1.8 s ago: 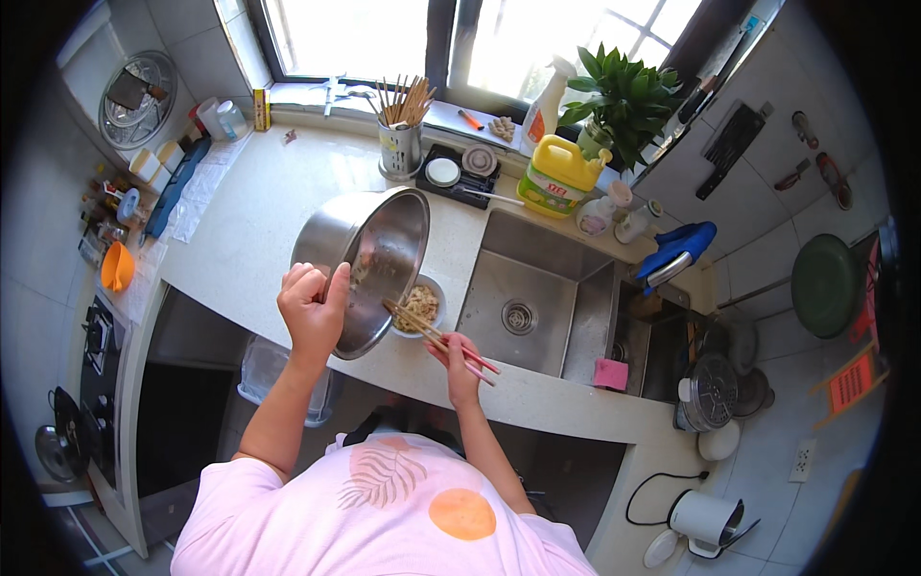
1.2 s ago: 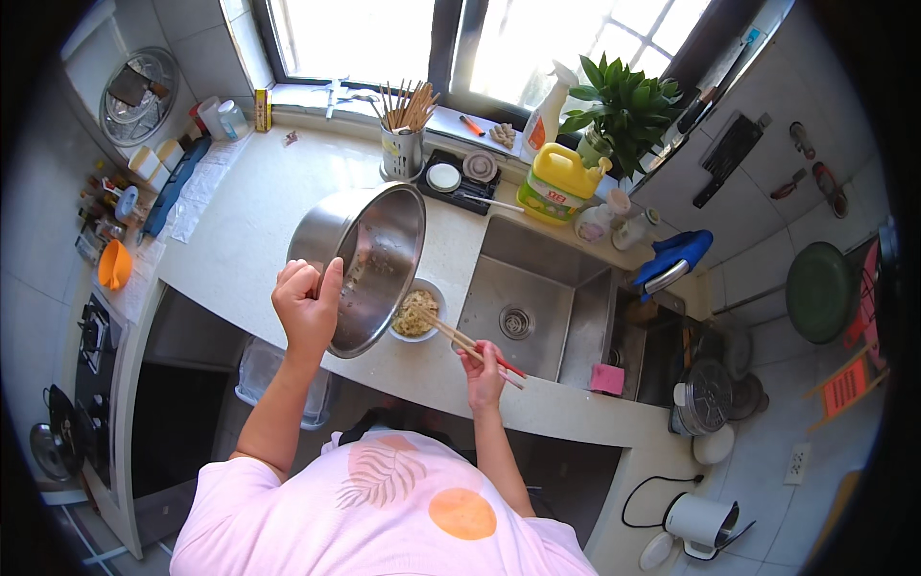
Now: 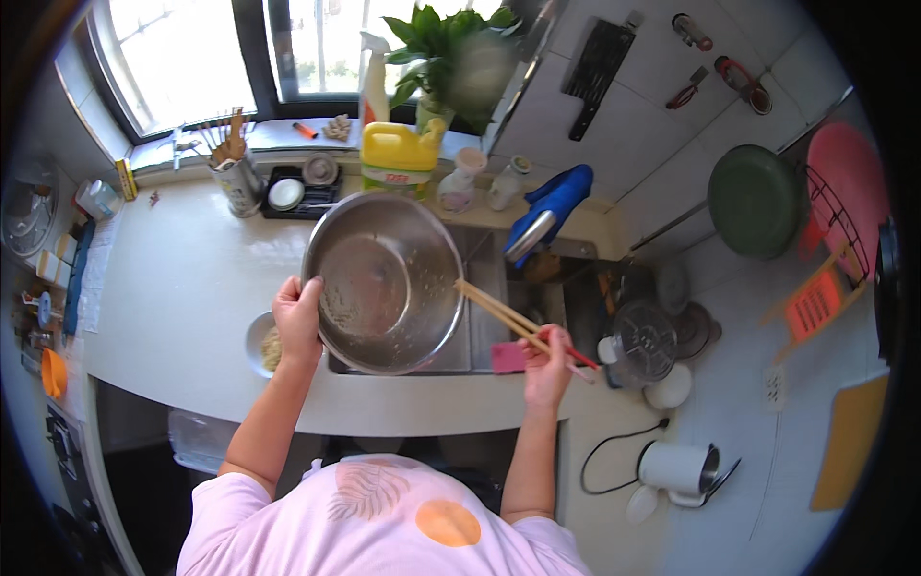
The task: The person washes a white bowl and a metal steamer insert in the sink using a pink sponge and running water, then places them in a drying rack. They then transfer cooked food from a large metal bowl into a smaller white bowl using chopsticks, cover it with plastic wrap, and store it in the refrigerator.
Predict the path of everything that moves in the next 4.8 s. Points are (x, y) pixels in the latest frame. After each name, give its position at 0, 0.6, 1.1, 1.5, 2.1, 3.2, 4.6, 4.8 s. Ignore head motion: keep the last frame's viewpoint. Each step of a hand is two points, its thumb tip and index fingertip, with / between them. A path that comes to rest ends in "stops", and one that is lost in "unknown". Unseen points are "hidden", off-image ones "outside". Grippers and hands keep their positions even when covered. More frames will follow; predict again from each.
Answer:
large metal bowl: (381, 284) (426, 297) (429, 295) (424, 297) (425, 296) (410, 250) (427, 303) (428, 304)
pair of wooden chopsticks: (524, 325) (556, 275) (560, 266) (517, 286) (531, 299) (525, 321) (488, 288) (487, 293)
left hand: (319, 278)/(310, 298) (385, 315)/(382, 325) (391, 318)/(391, 322) (383, 327)/(378, 317) (384, 334)/(376, 326) (387, 315)/(388, 322) (377, 310)/(383, 280) (380, 310)/(385, 282)
right hand: (556, 330)/(544, 329) (567, 245)/(564, 257) (562, 228)/(568, 243) (531, 268)/(524, 275) (546, 284)/(537, 291) (534, 310)/(527, 317) (491, 283)/(488, 284) (486, 286)/(483, 289)

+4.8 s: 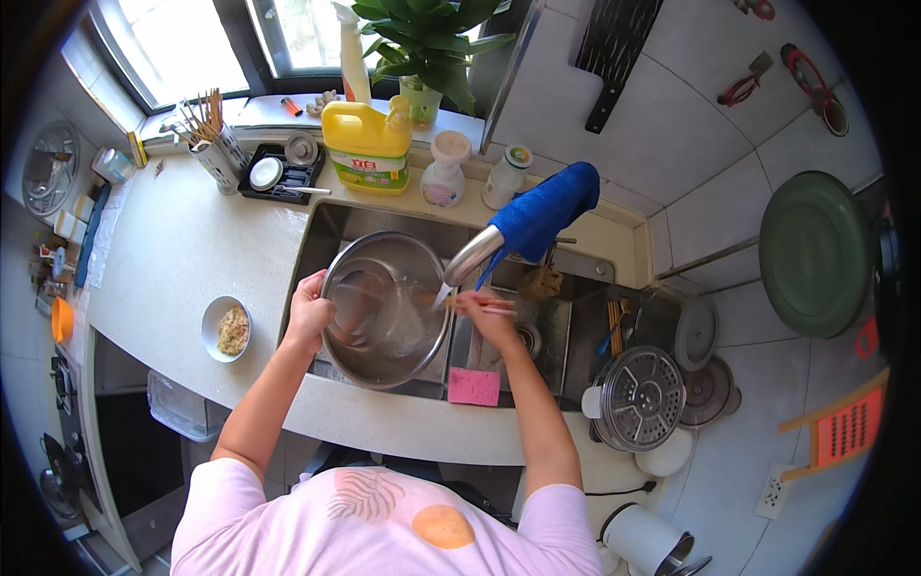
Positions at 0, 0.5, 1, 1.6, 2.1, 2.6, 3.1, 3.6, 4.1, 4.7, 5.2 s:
large metal bowl: (384, 310) (385, 311) (385, 312) (342, 256) (397, 301) stops
pair of wooden chopsticks: (468, 302) (476, 305) (462, 322) (495, 347) (436, 338) (396, 318) (386, 313) stops
small white bowl of food: (226, 328) (226, 328) (226, 328) (226, 328) (226, 328) (226, 328) (225, 330) (208, 343) (195, 365) (200, 409) (221, 361)
left hand: (330, 308)/(340, 279) (336, 310)/(330, 301) (335, 311)/(330, 310) (306, 326)/(298, 334) (352, 321)/(354, 318) (353, 349)/(357, 342) (233, 360)/(233, 337) (215, 370)/(225, 344) (181, 394)/(190, 377) (201, 422)/(219, 394) (207, 372)/(231, 355)
right hand: (463, 296)/(461, 298) (469, 301)/(465, 303) (454, 313)/(448, 315) (496, 338)/(491, 341) (431, 343)/(431, 332) (404, 349)/(401, 341) (296, 375)/(298, 371) (241, 358)/(252, 336) (228, 366)/(233, 350) (258, 396)/(262, 383) (472, 364)/(470, 357)

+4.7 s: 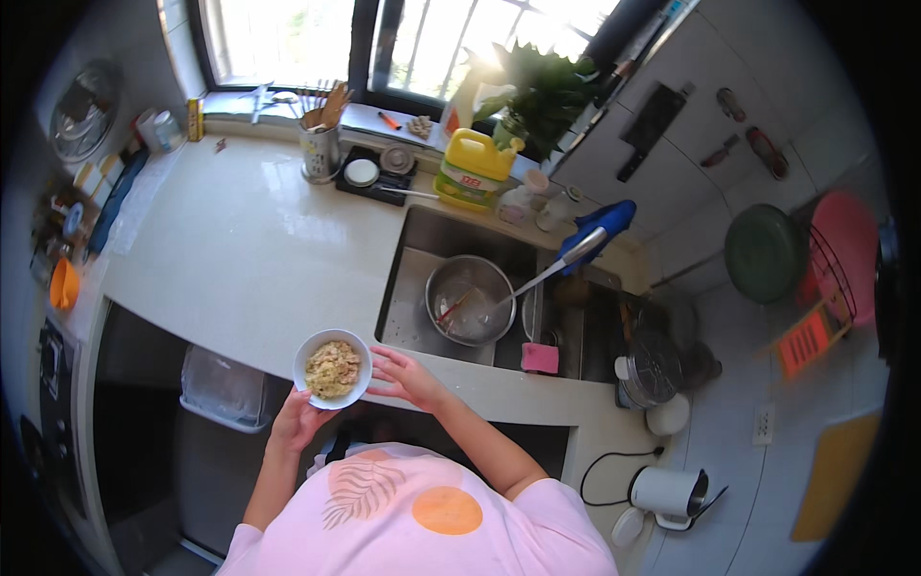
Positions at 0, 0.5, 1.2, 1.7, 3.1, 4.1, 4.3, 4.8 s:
small white bowl of food: (332, 369) (353, 323) (381, 406) (337, 504) outside outside outside outside
left hand: (309, 391)/(320, 366) (320, 340)/(335, 329) (354, 436)/(354, 416) (339, 532)/(329, 506) outside outside outside outside
right hand: (382, 361)/(372, 354) (549, 334)/(545, 330) (589, 258)/(585, 254) (536, 284)/(534, 282) outside outside outside outside

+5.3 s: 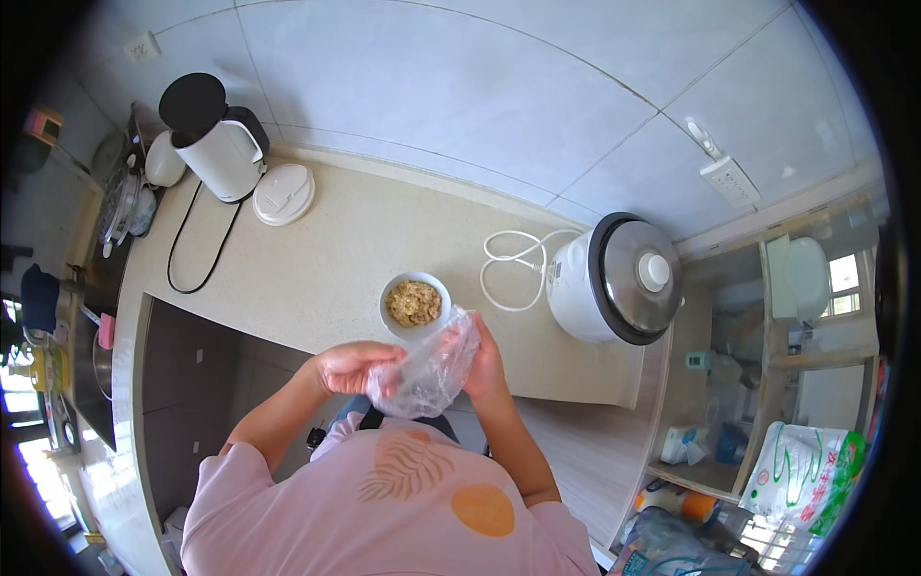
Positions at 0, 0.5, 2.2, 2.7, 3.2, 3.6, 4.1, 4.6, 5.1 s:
small white bowl of food: (414, 305) (414, 305) (492, 393) (528, 554) outside outside outside (697, 570) outside
clear plastic wrap: (426, 369) (413, 291) (493, 397) (529, 558) outside outside outside (695, 572) outside
left hand: (395, 356)/(406, 364) (371, 275)/(374, 278) (467, 383)/(489, 360) (523, 541)/(531, 529) outside outside (684, 573)/(676, 574) (703, 561)/(695, 563) outside
right hand: (478, 318)/(457, 324) (458, 266)/(449, 265) (511, 420)/(520, 404) (517, 570)/(523, 549) outside outside outside outside outside

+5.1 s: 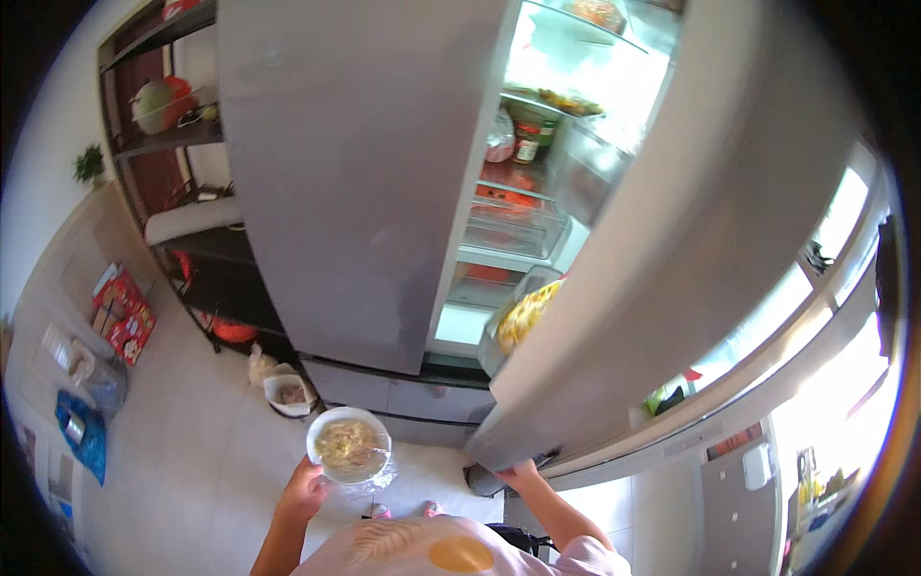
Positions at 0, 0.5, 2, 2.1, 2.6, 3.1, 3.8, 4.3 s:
small white bowl of food: (348, 445) (501, 280) (546, 170) stops
clear plastic wrap: (353, 452) (500, 287) (546, 173) stops
grey refrigerator door with sticky notes: (676, 259) (734, 257) (754, 231) (756, 233) (788, 252) (759, 269) (784, 191) (784, 191)
plain grey refrigerator door: (353, 180) (353, 180) (353, 180) (353, 180) (353, 180) (325, 196) (197, 219) (140, 181)
left hand: (330, 475)/(330, 450) (467, 297)/(477, 289) (543, 234)/(551, 220) (528, 277)/(543, 268) (425, 438)/(429, 435) (393, 395)/(393, 395) (268, 476)/(275, 470) (183, 426)/(196, 418)
right hand: (506, 446)/(500, 442) (594, 454)/(585, 450) (577, 469)/(572, 468) (567, 478)/(562, 475) (545, 505)/(543, 510) (588, 482)/(584, 485) (480, 497)/(476, 498) (447, 225)/(433, 228)

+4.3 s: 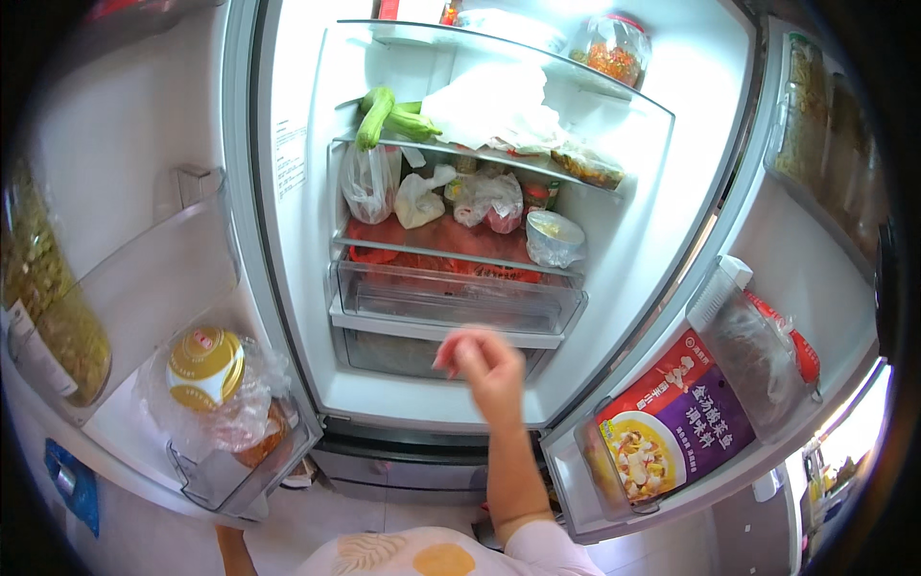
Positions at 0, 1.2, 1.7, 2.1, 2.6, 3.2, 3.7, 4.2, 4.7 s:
plain grey refrigerator door: (144, 274) (127, 217) stops
large white bowl with blue pattern: (511, 32) (498, 32) (516, 16) (529, 19) (552, 25) (516, 17) (512, 20) (513, 7) outside
left hand: (209, 487)/(221, 477) (234, 468)/(246, 465) (238, 466)/(249, 463) (238, 467)/(249, 463) (237, 467)/(247, 465) (240, 500)/(249, 495) (268, 515)/(269, 514) (396, 422)/(400, 415) (482, 90)/(503, 103)
right hand: (463, 341)/(450, 342) (521, 21)/(520, 17) outside outside (580, 30)/(581, 44) outside outside/(562, 1) outside outside

